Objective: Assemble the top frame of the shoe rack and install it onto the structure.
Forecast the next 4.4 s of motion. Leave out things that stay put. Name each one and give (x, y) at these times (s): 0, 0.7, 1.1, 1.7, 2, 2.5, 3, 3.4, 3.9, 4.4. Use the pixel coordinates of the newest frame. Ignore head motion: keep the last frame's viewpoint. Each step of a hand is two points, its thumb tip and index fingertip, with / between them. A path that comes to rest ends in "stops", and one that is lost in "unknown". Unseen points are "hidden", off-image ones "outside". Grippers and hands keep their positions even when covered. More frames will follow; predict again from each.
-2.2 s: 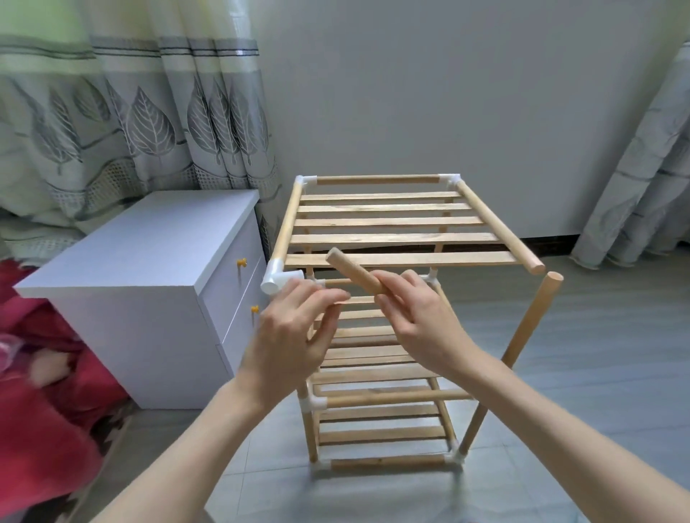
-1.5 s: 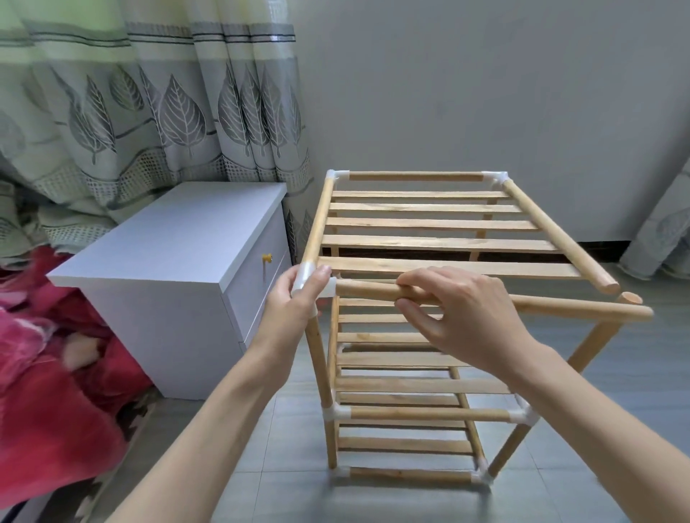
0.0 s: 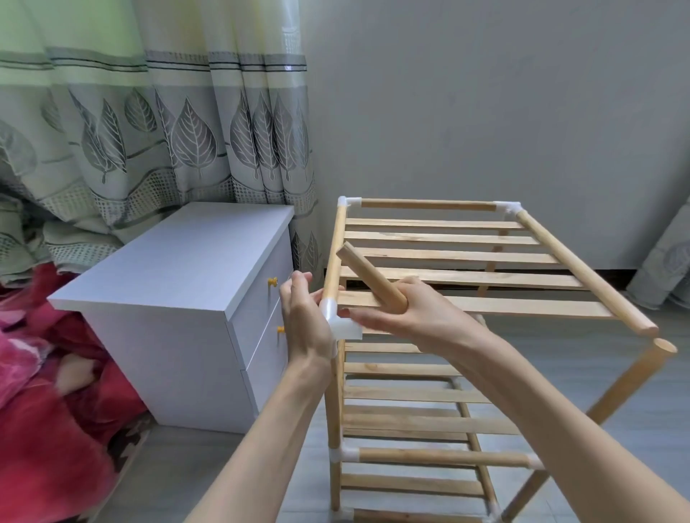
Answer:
wooden slatted shoe rack: (437, 350) (438, 352) (433, 356) (432, 354) (432, 355) (428, 353) (420, 352) (418, 351) (402, 343) (402, 343)
round wooden rod: (431, 329) (438, 330) (468, 348) (520, 345) (519, 344) (498, 326) (462, 311) (450, 307) (436, 292) (436, 292)
left hand: (297, 268)/(318, 269) (302, 281)/(314, 281) (341, 296)/(336, 278) (326, 302)/(336, 271) (329, 299)/(324, 267) (319, 294)/(322, 267) (336, 288)/(335, 272) (425, 351)/(441, 295) (466, 379)/(483, 320) outside
right hand: (341, 311)/(359, 325) (337, 324)/(362, 310) (378, 322)/(378, 286) (408, 331)/(425, 333) (406, 336)/(416, 334) (378, 325)/(395, 333) (424, 320)/(421, 301) (606, 382)/(628, 362) (590, 373)/(579, 363) outside

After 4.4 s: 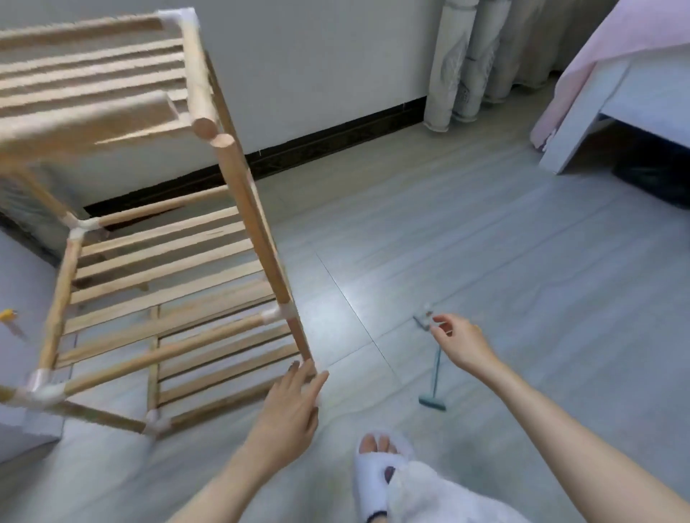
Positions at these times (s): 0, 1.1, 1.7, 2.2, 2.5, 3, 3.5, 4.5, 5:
round wooden rod: (43, 129) (43, 129) (43, 129) (43, 129) (43, 129) (44, 204) (33, 206) (28, 206) (25, 205)
white plastic corner connector: (424, 319) (375, 334) (272, 183) (40, 58) (57, 12) (194, 80) (180, 92) (159, 77) (184, 87)
left hand: (307, 439)/(321, 382) (331, 396)/(337, 369) (242, 226)/(233, 167) (29, 33)/(61, 21) (68, 18)/(100, 3) (134, 121)/(151, 91) (127, 119)/(148, 100) (129, 122)/(149, 99) (123, 120)/(144, 97)
right hand: (431, 328)/(433, 322) (380, 317)/(381, 324) (291, 153)/(308, 168) outside/(56, 13) outside (211, 116)/(191, 42) (202, 126)/(180, 44) (114, 79)/(173, 32) (186, 99)/(162, 39)

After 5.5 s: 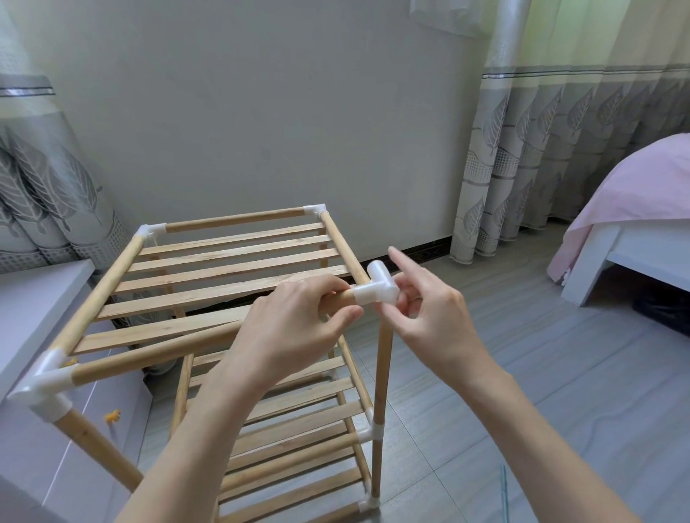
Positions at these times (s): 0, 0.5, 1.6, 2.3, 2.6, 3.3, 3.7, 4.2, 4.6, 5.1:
wooden slatted shoe rack: (264, 383) (267, 387) (216, 409) (267, 384) (264, 371) (261, 375) (263, 374) (261, 376) (263, 393) (279, 388)
round wooden rod: (224, 333) (217, 338) (57, 389) (58, 331) (51, 327) (44, 332) (47, 334) (55, 335) (98, 348) (142, 343)
white plastic corner connector: (378, 287) (375, 297) (205, 405) (105, 411) (77, 405) (70, 414) (82, 413) (104, 412) (193, 420) (262, 400)
left hand: (365, 303)/(358, 288) (369, 300)/(348, 301) (210, 416)/(190, 413) (86, 376)/(94, 333) (77, 368)/(97, 376) (62, 378)/(83, 403) (69, 381)/(97, 393) (94, 381)/(105, 388) (118, 366)/(200, 373) (180, 318)/(259, 324)
right hand: (378, 301)/(382, 247) (401, 306)/(382, 288) (228, 461)/(197, 465) (135, 477)/(116, 472) (138, 394)/(129, 409) (191, 344)/(149, 379) (179, 350)/(153, 375) (159, 374)/(147, 387) (255, 362)/(237, 371) (297, 336)/(288, 362)

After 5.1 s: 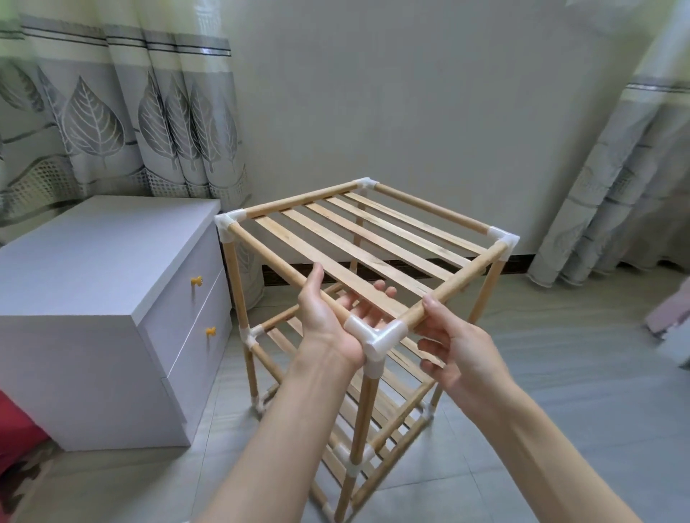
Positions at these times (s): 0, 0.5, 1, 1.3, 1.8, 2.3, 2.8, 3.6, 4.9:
wooden slatted shoe rack: (361, 345) (356, 339) (347, 338) (347, 336) (355, 348) (362, 345) (369, 348) (373, 344) (365, 343)
round wooden rod: (287, 271) (300, 272) (305, 269) (304, 270) (353, 296) (359, 295) (359, 294) (374, 297) (373, 289)
white plastic corner connector: (375, 342) (380, 337) (388, 338) (388, 335) (481, 336) (497, 332) (506, 322) hidden (493, 316)
left hand: (325, 258)/(377, 281) (346, 261)/(382, 277) (354, 256)/(392, 279) (325, 242)/(370, 265) (377, 257)/(399, 272) (289, 240)/(335, 249) (313, 250)/(339, 255) (241, 238)/(284, 239) (413, 317)/(406, 277)
right hand: (418, 297)/(406, 317) (431, 292)/(417, 314) (412, 303)/(407, 302) (408, 340)/(427, 302) (480, 344)/(488, 299) (400, 283)/(433, 309) (382, 309)/(435, 300) (420, 280)/(448, 297) (498, 328)/(513, 285)

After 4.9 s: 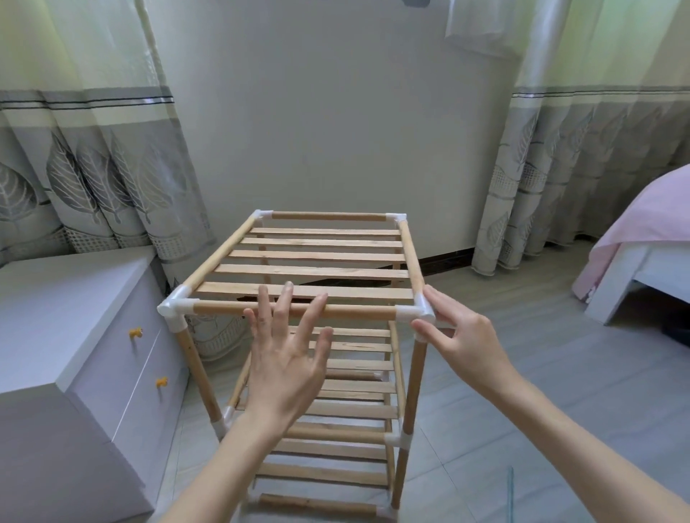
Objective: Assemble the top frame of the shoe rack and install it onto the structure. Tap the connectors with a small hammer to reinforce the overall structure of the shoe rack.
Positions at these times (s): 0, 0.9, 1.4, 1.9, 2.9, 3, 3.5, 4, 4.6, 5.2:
wooden slatted shoe rack: (318, 361) (329, 356) (329, 356) (329, 356) (303, 343) (305, 343) (303, 343) (302, 343) (300, 343) (293, 342)
round wooden rod: (296, 310) hidden hidden hidden (210, 274) (208, 275) (204, 273) (201, 273) (199, 272) (167, 264)
white plastic corner connector: (418, 313) hidden hidden (291, 306) (282, 311) (284, 311) (284, 311) (283, 312) (281, 312) (212, 315)
small teal hammer: (510, 498) (510, 498) (505, 508) (490, 417) (372, 197) (358, 209) (365, 183) (319, 257) (354, 213) (355, 256)
left hand: (330, 328)/(323, 293) (439, 506)/(447, 464) outside/(419, 504) (431, 455)/(442, 439) (290, 329)/(260, 280) (288, 332)/(259, 281) (286, 331)/(259, 283) (288, 330)/(254, 279) (291, 333)/(255, 278) (206, 327)/(187, 277)
right hand: (409, 324)/(419, 283) (538, 495)/(533, 490) (519, 507)/(520, 519) (490, 432)/(498, 441) (412, 241)/(399, 258) (374, 277)/(370, 299) (389, 247)/(383, 274) (361, 276)/(363, 302) (387, 255)/(386, 283) (385, 282)/(389, 313)

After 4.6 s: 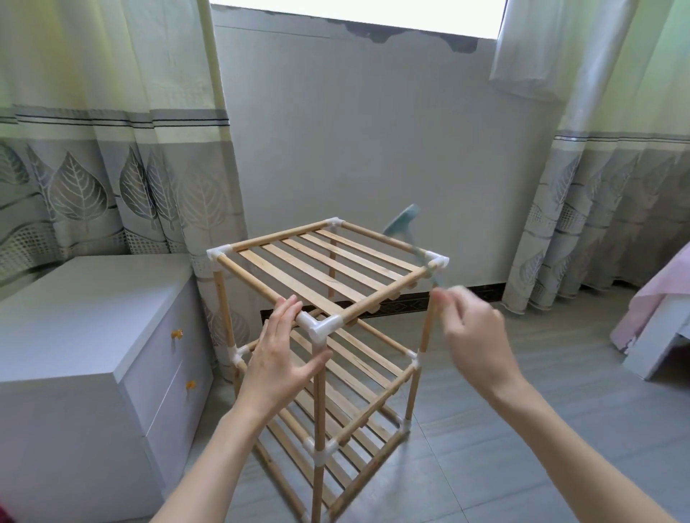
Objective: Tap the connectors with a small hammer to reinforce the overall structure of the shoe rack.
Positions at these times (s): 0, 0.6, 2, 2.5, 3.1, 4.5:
wooden slatted shoe rack: (329, 361) (320, 360) (304, 366) (304, 368) (305, 367) (322, 376)
round wooden rod: (257, 285) (225, 274) (204, 273) (205, 275) (204, 273) (257, 250)
white plastic corner connector: (318, 329) (252, 325) (193, 324) (193, 326) (192, 326) (193, 275)
small teal hammer: (415, 246) (407, 285) (437, 238) (403, 298) (397, 302) (379, 277)
left hand: (335, 352)/(304, 295) (252, 336)/(241, 287) (288, 348)/(298, 302) (289, 350)/(299, 304) (291, 351)/(300, 304) (343, 367)/(323, 312)
right hand: (436, 286)/(434, 313) (429, 312)/(431, 343) (457, 277)/(454, 312) (438, 305)/(441, 332) (432, 311)/(435, 338) (394, 322)/(384, 345)

